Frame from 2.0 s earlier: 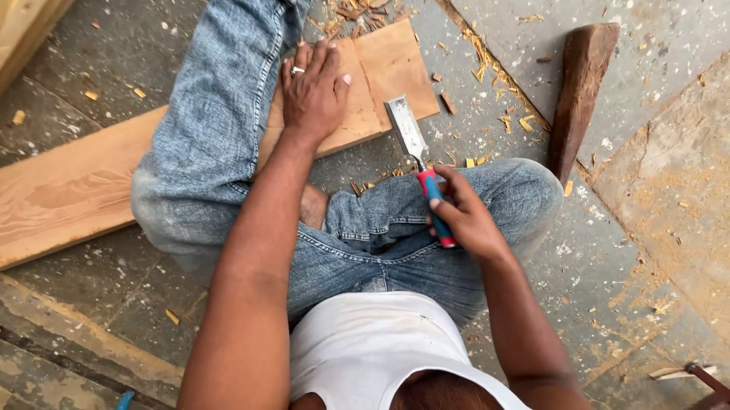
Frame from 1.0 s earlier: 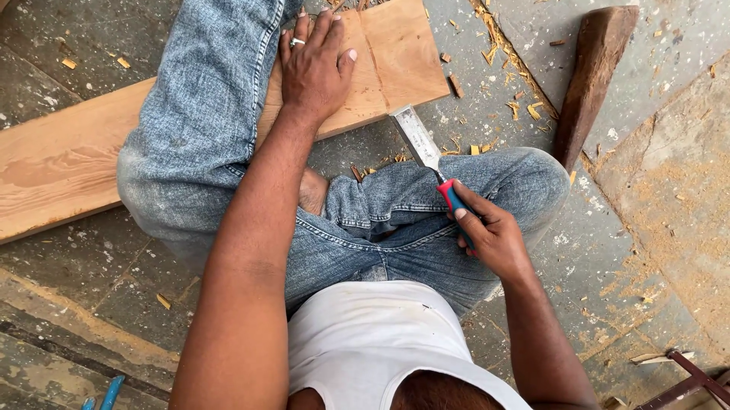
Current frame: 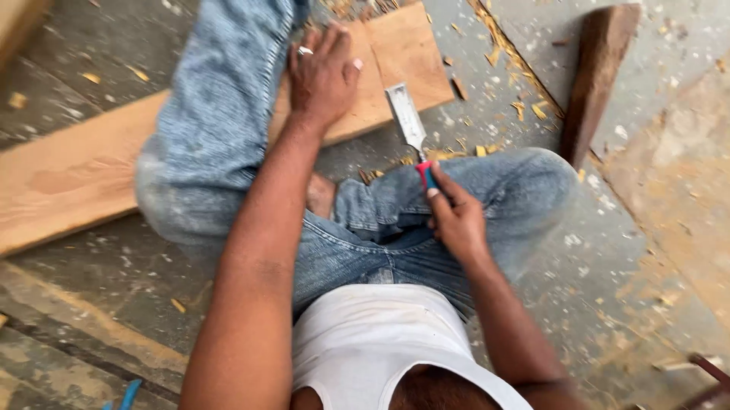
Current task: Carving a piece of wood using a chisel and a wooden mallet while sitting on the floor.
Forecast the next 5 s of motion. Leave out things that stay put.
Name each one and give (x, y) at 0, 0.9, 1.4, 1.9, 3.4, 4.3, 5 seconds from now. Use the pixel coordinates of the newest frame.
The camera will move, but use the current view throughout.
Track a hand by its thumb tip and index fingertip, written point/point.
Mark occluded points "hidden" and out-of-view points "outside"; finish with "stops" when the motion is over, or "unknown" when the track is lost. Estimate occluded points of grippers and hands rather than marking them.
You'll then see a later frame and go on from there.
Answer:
long wooden plank: (177, 142) (177, 142) (177, 142) (177, 142) (209, 125) (117, 119) (79, 167)
chisel with blue and red handle: (422, 162) (426, 175) (416, 163) (400, 102) (548, 57) stops
left hand: (354, 62)/(340, 28) (351, 64)/(336, 30) (347, 62)/(333, 28) (348, 62)/(334, 26) (309, 157)/(313, 143) (63, 147)/(66, 122) unknown
right hand: (428, 195)/(432, 167) (430, 207)/(433, 179) (422, 193)/(423, 165) (409, 145)/(412, 117) (386, 78)/(396, 59) (443, 122)/(442, 107) (507, 186)/(510, 156)

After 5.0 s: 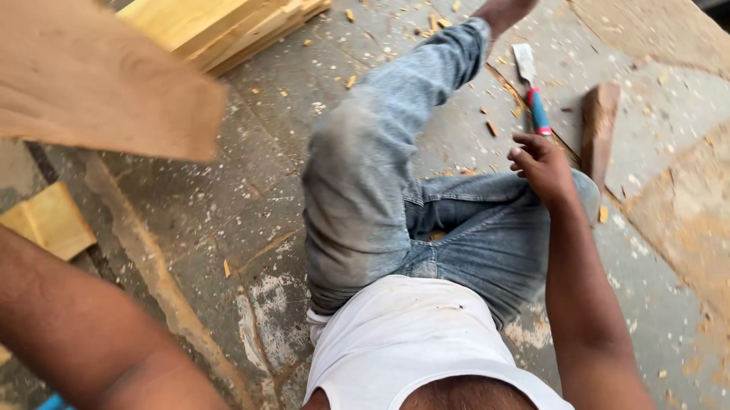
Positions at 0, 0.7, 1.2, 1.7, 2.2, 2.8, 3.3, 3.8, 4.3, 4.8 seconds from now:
long wooden plank: (247, 149) (212, 176) (262, 143) (308, 133) (281, 128) (301, 125) stops
chisel with blue and red handle: (533, 91) (533, 91) (533, 91) (533, 91) (533, 91) (515, 74) (520, 61) (507, 105) (496, 115) (496, 113)
dark wooden mallet: (598, 142) (598, 142) (598, 142) (598, 142) (598, 142) (598, 142) (598, 142) (569, 127) (632, 135) (557, 135)
right hand: (515, 150)/(514, 139) (519, 176)/(522, 163) (513, 159)/(517, 147) (465, 106)/(478, 70) (454, 131)/(448, 111) (485, 117)/(496, 103) (513, 108)/(527, 107) (546, 171)/(577, 165) (607, 167)/(617, 165) (558, 191)/(585, 154)

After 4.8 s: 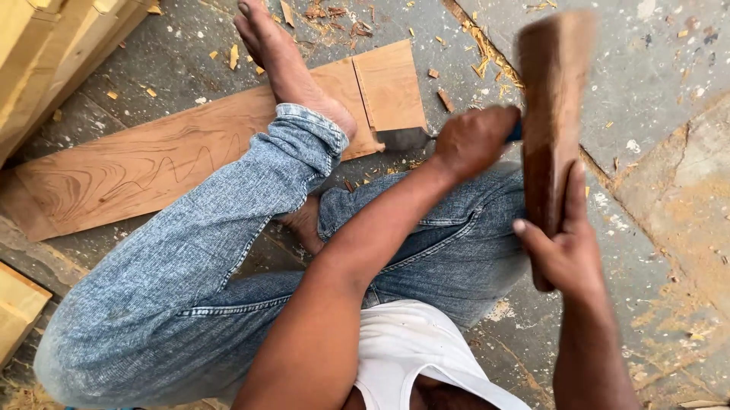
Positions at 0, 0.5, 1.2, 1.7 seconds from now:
chisel with blue and red handle: (456, 134) (450, 120) (452, 104) (445, 93)
dark wooden mallet: (551, 142) (587, 142) (657, 141) (680, 183)
left hand: (510, 137)/(512, 121) (510, 118)/(505, 96) (511, 99)/(511, 77) (509, 79)/(502, 53)

